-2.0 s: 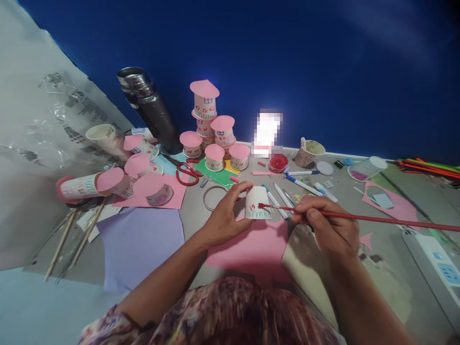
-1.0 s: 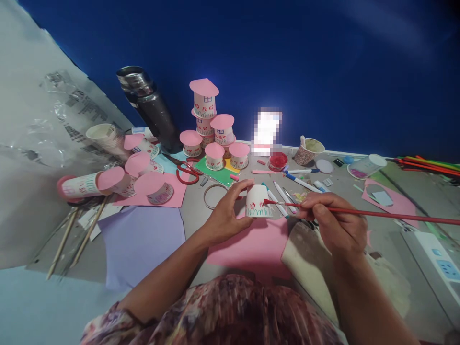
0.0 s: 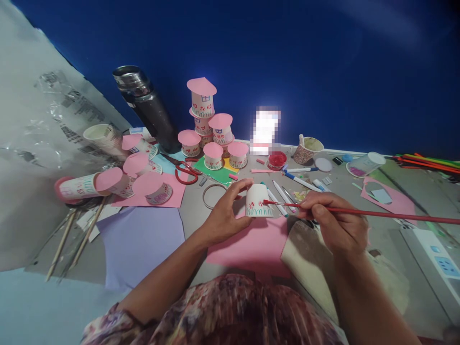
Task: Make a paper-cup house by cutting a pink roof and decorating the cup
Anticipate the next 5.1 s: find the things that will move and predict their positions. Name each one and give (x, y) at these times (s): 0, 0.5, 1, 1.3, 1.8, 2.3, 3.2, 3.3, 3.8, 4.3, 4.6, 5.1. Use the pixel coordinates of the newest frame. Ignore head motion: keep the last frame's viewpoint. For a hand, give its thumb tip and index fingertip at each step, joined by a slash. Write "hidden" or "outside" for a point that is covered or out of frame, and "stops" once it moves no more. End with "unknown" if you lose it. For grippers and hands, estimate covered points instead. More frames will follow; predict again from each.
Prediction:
right hand: (313, 206)/(301, 209) (311, 207)/(301, 210) (320, 205)/(309, 210) (325, 205)/(312, 210) (320, 207)/(308, 212) (323, 206)/(310, 210) (325, 207)/(312, 213) (327, 207)/(314, 212) (320, 208)/(309, 212) (329, 207)/(316, 212) (325, 207)/(312, 212) (325, 207)/(311, 214)

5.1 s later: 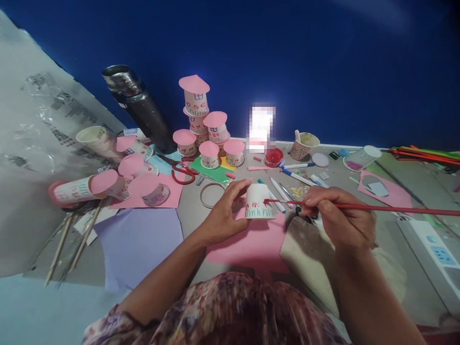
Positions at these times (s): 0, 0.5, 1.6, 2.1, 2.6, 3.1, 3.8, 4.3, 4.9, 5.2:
long red paintbrush: (363, 207) (363, 208) (369, 206) (368, 206) (369, 205) (371, 206) (370, 205) (370, 199) (379, 200) (384, 200)
right hand: (319, 202)/(306, 209) (318, 204)/(307, 211) (327, 203)/(314, 207) (323, 202)/(310, 206) (324, 201)/(312, 207) (330, 200)/(316, 206) (331, 198)/(317, 204) (329, 196)/(314, 202) (327, 196)/(313, 202) (323, 197)/(311, 204)

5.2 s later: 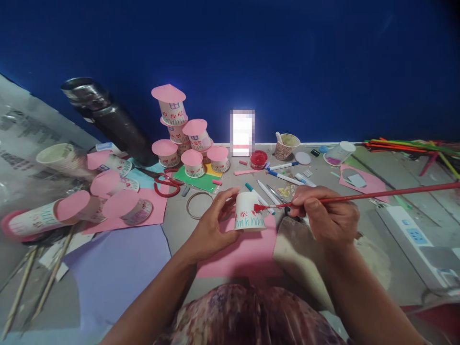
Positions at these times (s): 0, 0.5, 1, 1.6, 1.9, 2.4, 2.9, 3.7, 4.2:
right hand: (303, 199)/(294, 206) (301, 200)/(291, 208) (303, 199)/(293, 207) (307, 198)/(295, 205) (305, 200)/(292, 208) (311, 197)/(297, 205) (320, 197)/(304, 204) (316, 199)/(300, 207) (315, 197)/(301, 206)

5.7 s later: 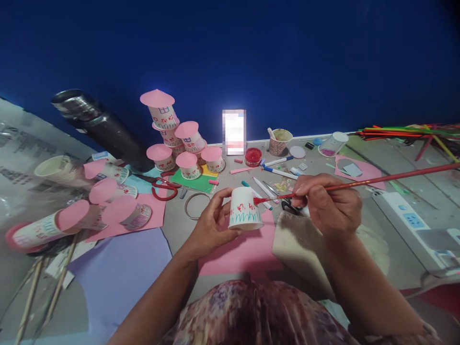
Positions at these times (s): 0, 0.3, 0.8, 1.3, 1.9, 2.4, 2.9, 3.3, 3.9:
white paper cup with drawn grass and red flowers: (244, 208) (244, 209) (244, 211) (242, 210) (240, 204) (243, 209) (237, 202) (237, 202) (234, 206)
long red paintbrush: (356, 184) (354, 185) (355, 186) (358, 185) (280, 229) (273, 225) (286, 197) (294, 173) (318, 186)
left hand: (245, 234)/(234, 192) (245, 234)/(237, 193) (246, 236)/(239, 194) (243, 235)/(236, 192) (246, 234)/(231, 187) (244, 232)/(238, 188) (232, 221)/(233, 184) (233, 217)/(233, 188) (233, 221)/(233, 190)
right hand: (313, 187)/(297, 196) (308, 189)/(294, 199) (309, 191)/(295, 201) (315, 187)/(299, 196) (248, 232)/(249, 184) (250, 233)/(243, 191) (262, 179)/(260, 167) (272, 148)/(269, 143) (277, 193)/(268, 197)

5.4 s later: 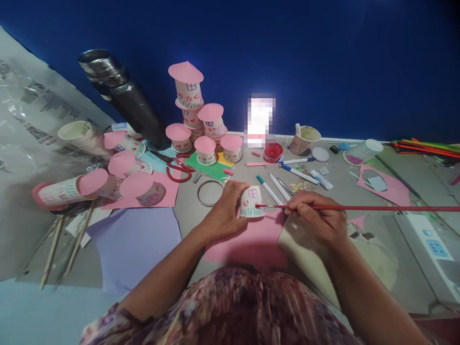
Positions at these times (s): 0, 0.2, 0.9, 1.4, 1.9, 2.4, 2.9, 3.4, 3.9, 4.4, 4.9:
white paper cup with drawn grass and red flowers: (252, 202) (252, 203) (253, 204) (253, 203) (253, 204) (253, 204) (253, 204) (254, 204) (253, 197) (252, 192) (256, 195)
long red paintbrush: (354, 208) (354, 210) (356, 211) (358, 209) (361, 209) (360, 207) (361, 205) (362, 204) (374, 208) (312, 218) (371, 223)
left hand: (256, 217)/(256, 189) (256, 218)/(257, 190) (256, 218)/(257, 191) (256, 219)/(258, 190) (257, 219)/(258, 190) (255, 218)/(257, 190) (254, 219)/(257, 190) (254, 218)/(258, 191) (243, 211)/(251, 183) (247, 208)/(248, 175) (249, 210)/(254, 179)
right hand: (298, 205)/(290, 212) (297, 206)/(288, 211) (296, 207)/(287, 216) (299, 206)/(291, 215) (300, 203)/(291, 212) (299, 204)/(291, 215) (300, 202)/(291, 209) (301, 201)/(292, 206) (328, 183)/(311, 182) (281, 198)/(284, 185) (327, 194)/(300, 188)

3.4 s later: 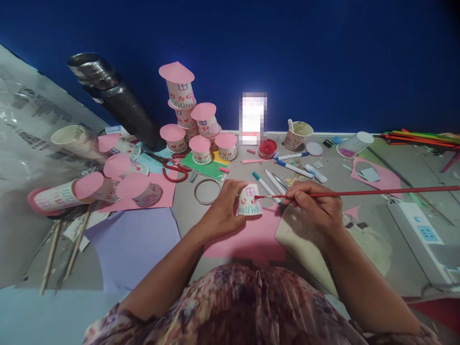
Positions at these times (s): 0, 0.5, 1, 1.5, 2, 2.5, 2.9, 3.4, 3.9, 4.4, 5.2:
white paper cup with drawn grass and red flowers: (249, 200) (248, 193) (247, 188) (251, 190) (244, 189) (247, 192) (248, 194) (249, 193) (250, 193) (247, 193) (245, 197)
long red paintbrush: (351, 194) (362, 196) (306, 210) (360, 211) (345, 196) (337, 189) (337, 189) (345, 185) (342, 186) (350, 184) (345, 189)
left hand: (250, 214)/(253, 187) (239, 207)/(246, 179) (243, 204)/(242, 171) (245, 206)/(248, 175) (242, 207)/(239, 174) (244, 209)/(244, 177) (246, 210)/(245, 179) (247, 211)/(244, 179) (247, 210)/(245, 179) (251, 210)/(245, 178) (253, 210)/(247, 180)
right hand: (295, 194)/(286, 199) (319, 175)/(303, 176) (276, 193)/(278, 180) (318, 186)/(292, 181) (306, 192)/(298, 192) (307, 184)/(295, 191) (303, 185)/(293, 192) (312, 179)/(299, 187) (305, 181)/(295, 190) (314, 177)/(305, 182) (296, 186)/(291, 191)

